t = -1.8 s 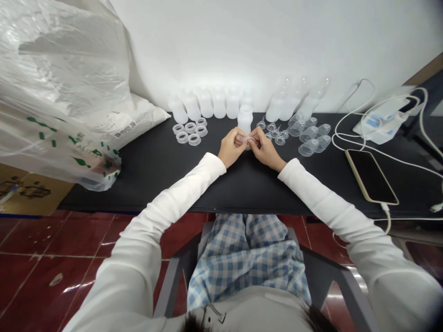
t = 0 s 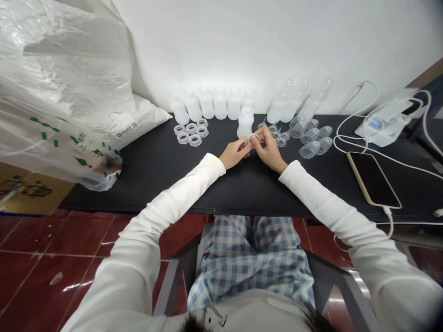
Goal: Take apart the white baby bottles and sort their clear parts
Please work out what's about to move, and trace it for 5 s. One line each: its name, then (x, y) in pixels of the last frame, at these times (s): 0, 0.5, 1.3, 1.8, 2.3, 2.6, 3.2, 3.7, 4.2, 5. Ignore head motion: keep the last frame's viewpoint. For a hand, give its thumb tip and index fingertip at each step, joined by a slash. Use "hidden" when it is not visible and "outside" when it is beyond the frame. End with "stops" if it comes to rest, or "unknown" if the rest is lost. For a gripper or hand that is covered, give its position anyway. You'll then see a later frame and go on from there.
left hand: (255, 143)/(250, 148) (253, 140)/(250, 148) (249, 140)/(247, 149) (249, 142)/(246, 148) stops

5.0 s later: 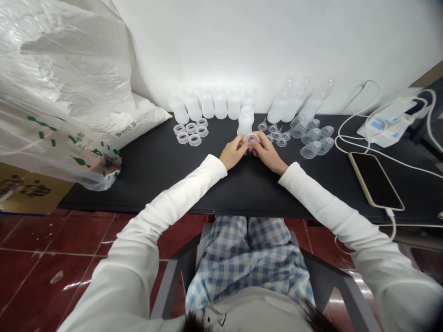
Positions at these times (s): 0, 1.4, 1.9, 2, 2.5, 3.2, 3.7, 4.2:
left hand: (250, 142)/(243, 147) (248, 143)/(241, 148) (248, 142)/(242, 148) (248, 143)/(243, 148) (248, 143)/(244, 149) (247, 143)/(244, 149) (248, 139)/(248, 144) (250, 140)/(251, 141)
right hand: (250, 138)/(249, 139) (247, 138)/(247, 141) (248, 138)/(246, 140) (247, 139)/(246, 141) (246, 138)/(246, 142) (248, 138)/(245, 141) (258, 134)/(253, 129) (258, 133)/(257, 138)

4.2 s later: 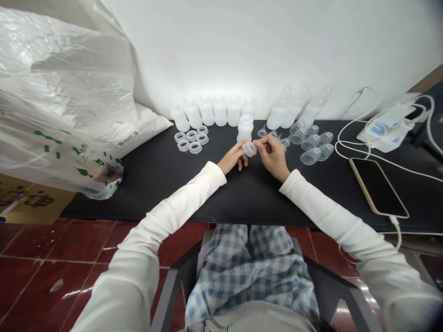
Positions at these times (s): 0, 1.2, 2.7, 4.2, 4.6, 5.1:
white baby bottle: (245, 128) (245, 128) (243, 147) (250, 149) stops
screw ring with clear teat: (249, 148) (250, 143) (259, 145) (263, 147) stops
left hand: (250, 146)/(251, 147) (245, 137)/(244, 144) (246, 154)/(247, 137) (251, 153)/(253, 138) (252, 159)/(252, 141) (254, 158)/(251, 140)
right hand: (257, 140)/(256, 145) (251, 146)/(255, 139) (259, 140)/(267, 147) (264, 135)/(264, 144) (257, 146)/(258, 145) (262, 133)/(263, 142)

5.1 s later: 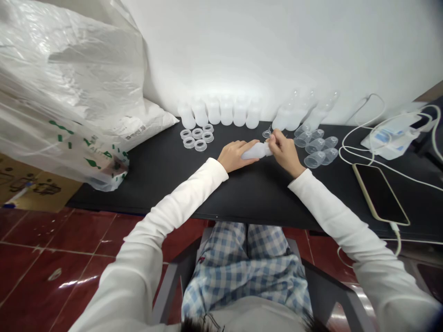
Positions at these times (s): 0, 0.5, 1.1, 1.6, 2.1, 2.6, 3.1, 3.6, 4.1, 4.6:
white baby bottle: (253, 151) (253, 150) (246, 143) (244, 140) (245, 146) (256, 149) (251, 146) (254, 133) (271, 108) (266, 116)
screw ring with clear teat: (268, 148) (268, 150) (261, 140) (258, 136) (260, 144) (269, 151) (265, 145) (271, 121) (282, 90) (279, 94)
clear dome bottle cap: (302, 140) (302, 140) (302, 139) (277, 134) (273, 142) (276, 152) (274, 144) (281, 115) (287, 81) (283, 85)
left hand: (257, 158)/(256, 141) (255, 156)/(257, 139) (249, 149)/(249, 132) (246, 146)/(246, 130) (250, 155)/(251, 137) (250, 153)/(259, 140) (253, 152)/(254, 135) (252, 143)/(248, 128) (221, 138)/(215, 126) (222, 138)/(222, 131)
right hand: (267, 135)/(267, 143) (267, 138)/(271, 143) (294, 133)/(300, 132) (272, 137)/(272, 127) (264, 150)/(265, 140) (275, 133)/(270, 155) (269, 137)/(270, 144) (263, 125)/(274, 108) (271, 94)/(283, 75) (261, 97)/(274, 84)

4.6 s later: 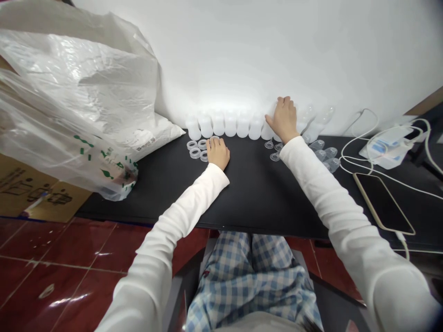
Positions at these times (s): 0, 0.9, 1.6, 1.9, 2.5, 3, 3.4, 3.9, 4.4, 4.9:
clear dome bottle cap: (283, 101) (276, 109) stops
translucent screw ring: (215, 140) (250, 157) (243, 148) (244, 149) (252, 153) (255, 151) (255, 153) (253, 155) (255, 150) (254, 152)
clear silicone teat: (269, 145) hidden (252, 155) (249, 156) (252, 155) (255, 154) (254, 157) (252, 159) (254, 154) (253, 155)
left hand: (225, 148)/(225, 142) (252, 162)/(252, 152) (240, 138)/(243, 147) (242, 139)/(243, 148) (252, 145)/(248, 149) (257, 152)/(249, 152) (255, 154)/(249, 153) (252, 156)/(248, 155) (257, 152)/(252, 151) (255, 154)/(251, 152)
right hand: (263, 111)/(274, 100) (270, 145)/(265, 139) (250, 157)/(254, 148) (248, 160)/(248, 154) (253, 151)/(258, 153) (252, 152)/(259, 149) (252, 152)/(254, 153) (248, 153)/(256, 157) (252, 149)/(257, 152) (250, 152)/(256, 155)

